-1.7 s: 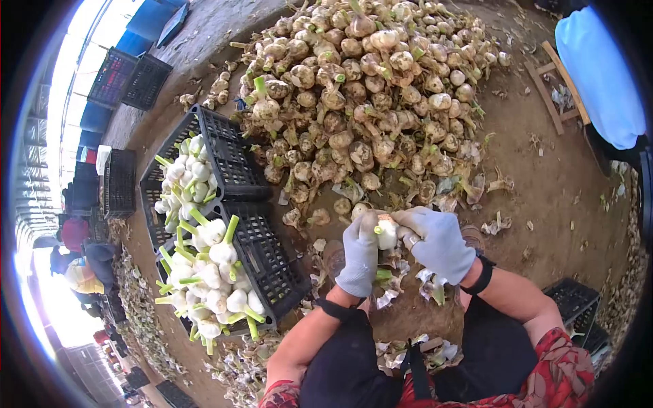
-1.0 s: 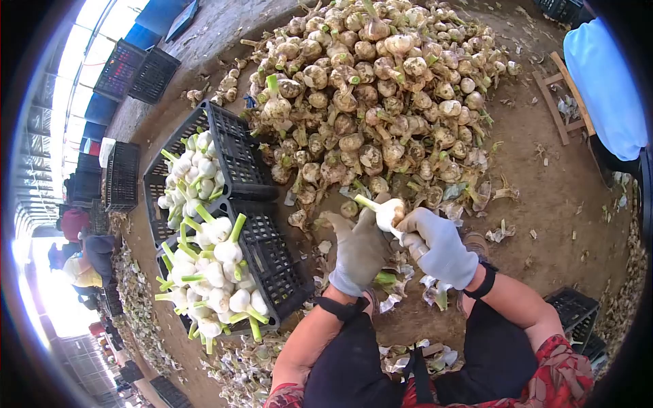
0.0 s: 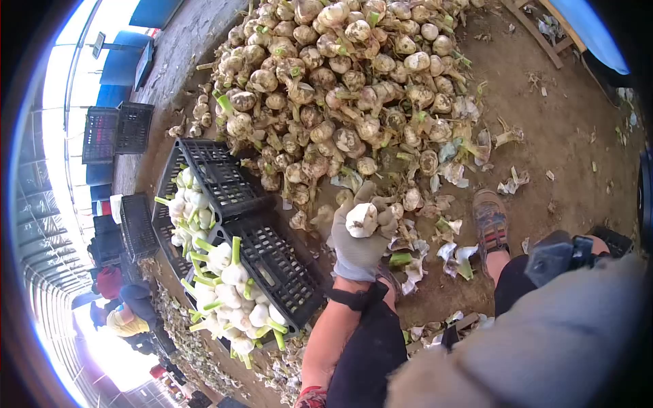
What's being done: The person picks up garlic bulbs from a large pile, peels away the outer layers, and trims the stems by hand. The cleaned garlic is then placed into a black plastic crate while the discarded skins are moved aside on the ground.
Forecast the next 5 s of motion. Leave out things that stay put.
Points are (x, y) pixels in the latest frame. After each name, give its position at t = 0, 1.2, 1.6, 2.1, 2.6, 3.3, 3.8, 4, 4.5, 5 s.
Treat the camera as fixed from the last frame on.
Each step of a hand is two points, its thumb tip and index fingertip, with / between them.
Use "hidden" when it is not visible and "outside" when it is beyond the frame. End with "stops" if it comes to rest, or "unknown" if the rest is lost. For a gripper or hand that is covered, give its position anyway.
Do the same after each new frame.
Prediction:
garlic bulb with green stem: (361, 219) (364, 229) (334, 227) (333, 223) (356, 232) (397, 249) (395, 249) (394, 257) (382, 260) (389, 246)
garlic bulb with green stem: (324, 213) (324, 213) (324, 213) (324, 213) (303, 222) (383, 207) (385, 205) (389, 214) (386, 216) (383, 203)
left hand: (347, 201)/(367, 187) (353, 203)/(367, 193) (323, 212)/(329, 198) (319, 213)/(324, 201) (306, 224)/(300, 221) (393, 214)/(386, 192) (393, 218)/(385, 190) (387, 223)/(398, 206) (354, 211)/(395, 206) (367, 209)/(385, 193)
right hand: (445, 380)/(412, 370) (378, 229)/(366, 217) (365, 298)/(352, 275) (376, 275)/(361, 268) (398, 279)/(389, 260) (388, 195)/(388, 194) (389, 199)/(388, 194) (400, 206)/(392, 203) (399, 201)/(391, 191) (395, 193)/(392, 188)

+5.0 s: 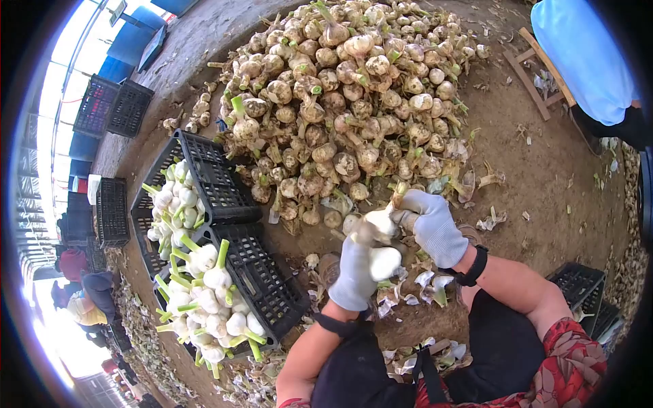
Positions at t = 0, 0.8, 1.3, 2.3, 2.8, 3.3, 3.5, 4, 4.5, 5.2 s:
garlic bulb with green stem: (384, 263) (388, 264) (376, 278) (378, 292) (375, 290) (373, 291) (373, 291) (378, 295) (378, 274) (373, 267)
garlic bulb with green stem: (380, 224) (382, 225) (385, 241) (401, 268) (390, 258) (387, 260) (390, 262) (399, 268) (402, 254) (393, 233)
left hand: (369, 226)/(383, 216) (376, 227)/(392, 223) (374, 250)/(387, 229) (386, 273)/(405, 263) (374, 263)/(397, 253) (373, 266)/(397, 255) (380, 268)/(398, 256) (391, 278)/(408, 264) (406, 270)/(404, 250) (376, 245)/(374, 239)
right hand: (395, 216)/(392, 211) (402, 191)/(399, 184) (407, 244)/(398, 215) (385, 219)/(384, 221) (400, 257)/(396, 239) (411, 255)/(401, 242) (411, 252)/(406, 243) (401, 230)/(398, 224) (410, 215)/(406, 208) (395, 245)/(394, 221)

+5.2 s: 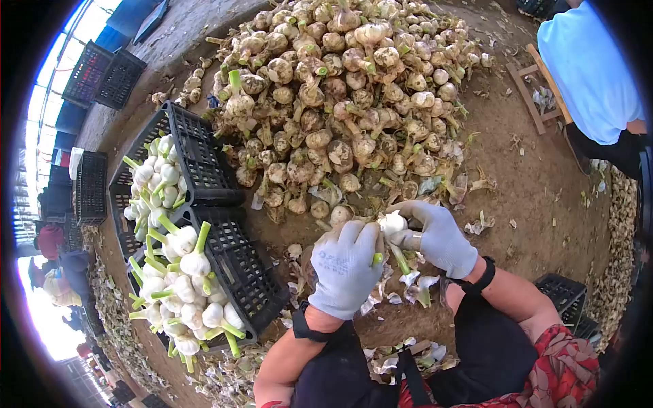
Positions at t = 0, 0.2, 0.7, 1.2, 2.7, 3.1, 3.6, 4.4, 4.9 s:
garlic bulb with green stem: (369, 261) (354, 251) (355, 246) (376, 268) (359, 265) (357, 266) (357, 267) hidden hidden
garlic bulb with green stem: (392, 226) (387, 231) (400, 211) (377, 217) (372, 236) (368, 243) (366, 243) hidden hidden
left hand: (373, 238)/(372, 232) (359, 228)/(360, 224) (369, 238)/(359, 216) (382, 231)/(374, 211) (384, 255)/(364, 215) (387, 252)/(358, 224) (375, 250)/(359, 227) (275, 188)/(281, 181) (353, 222)/(347, 198)
right hand: (392, 239)/(392, 215) (394, 241)/(388, 220) (415, 216)/(398, 201) (395, 240)/(390, 216) (388, 249)/(388, 234) (401, 211)/(396, 203) (405, 206)/(402, 205) (414, 209)/(406, 210) (401, 220)/(397, 221)

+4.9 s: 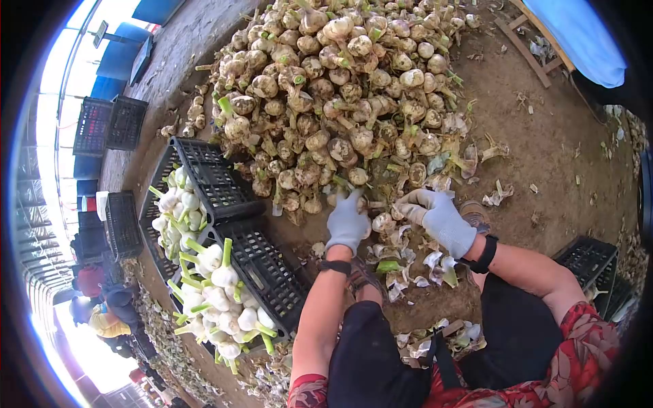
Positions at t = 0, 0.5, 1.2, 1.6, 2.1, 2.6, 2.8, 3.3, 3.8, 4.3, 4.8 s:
garlic bulb with long green stem: (359, 204) (384, 214) (364, 217) (375, 222) (362, 217) (364, 219) (364, 214) (369, 233) (380, 238) (374, 232) (366, 217)
green and white garlic skin: hidden hidden hidden hidden (383, 196) (379, 237) (389, 221) (456, 138) (475, 134) stops
left hand: (365, 213)/(356, 191) (398, 222)/(379, 199) (380, 226)/(354, 198) (388, 231)/(367, 202) (337, 203)/(380, 206) (343, 213)/(368, 207) (351, 211)/(365, 202) (343, 221)/(375, 213) (359, 218)/(383, 215) (351, 212)/(377, 214) (326, 221)/(359, 198)
right hand: (403, 207)/(401, 209) (386, 200)/(390, 197) (386, 207)/(376, 195) (389, 206)/(384, 203) (389, 207)/(377, 201) (386, 233)/(378, 225) (379, 229)/(381, 212) (452, 144)/(453, 130) (387, 226)/(384, 216) (390, 213)/(384, 205) (386, 231)/(379, 225)

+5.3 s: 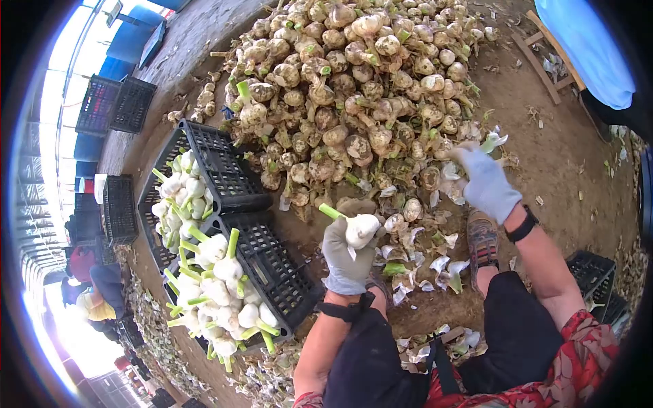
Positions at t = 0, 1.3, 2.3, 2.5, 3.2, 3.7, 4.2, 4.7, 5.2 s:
garlic bulb with long green stem: (361, 230) (380, 219) (375, 214) (379, 216) (354, 233) (400, 254) (402, 256) (387, 251) (383, 247)
pinkish garlic bulb: hidden hidden hidden hidden (370, 226) (408, 221) (404, 228) (400, 226) (384, 213)
left hand: (336, 216)/(354, 201) (369, 223)/(359, 211) (392, 225)/(370, 222) (397, 227)/(381, 225) (367, 232)/(357, 222) (402, 237)/(399, 210) (412, 236)/(397, 211) (408, 237)/(395, 209) (362, 203)/(394, 201)
right hand: (455, 177)/(449, 159) (406, 201)/(407, 183) (411, 210)/(407, 208) (402, 221)/(397, 216) (430, 188)/(432, 180) (414, 201)/(410, 206) (417, 206)/(412, 214) (418, 214)/(406, 207) (413, 210)/(406, 207)

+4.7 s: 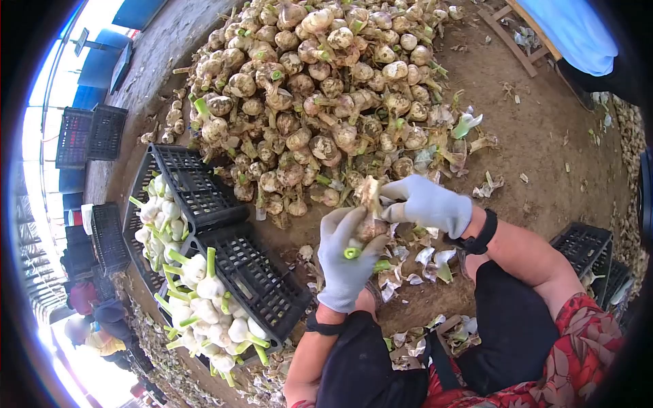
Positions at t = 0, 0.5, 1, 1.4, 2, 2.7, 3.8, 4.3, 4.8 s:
garlic bulb with long green stem: (359, 255) (356, 251) (363, 248) (375, 287) (360, 260) (339, 256) (318, 254) (149, 225) hidden
pinkish garlic bulb: (371, 226) (354, 215) (351, 214) (394, 261) (365, 213) (335, 222) (311, 215) (151, 211) hidden
left hand: (380, 238)/(362, 211) (326, 209)/(363, 201) (331, 209)/(353, 205) (389, 279)/(401, 243) (357, 243)/(364, 205) (307, 223)/(335, 209) (278, 225)/(305, 214) (134, 226)/(144, 212) (377, 229)/(362, 209)
right hand: (387, 213)/(375, 206) (382, 209)/(375, 207) (376, 235)/(363, 225) (416, 154)/(405, 160) (387, 216)/(387, 206) (423, 223)/(416, 208) (366, 257)/(364, 251) (391, 192)/(388, 193) (409, 184)/(402, 180)

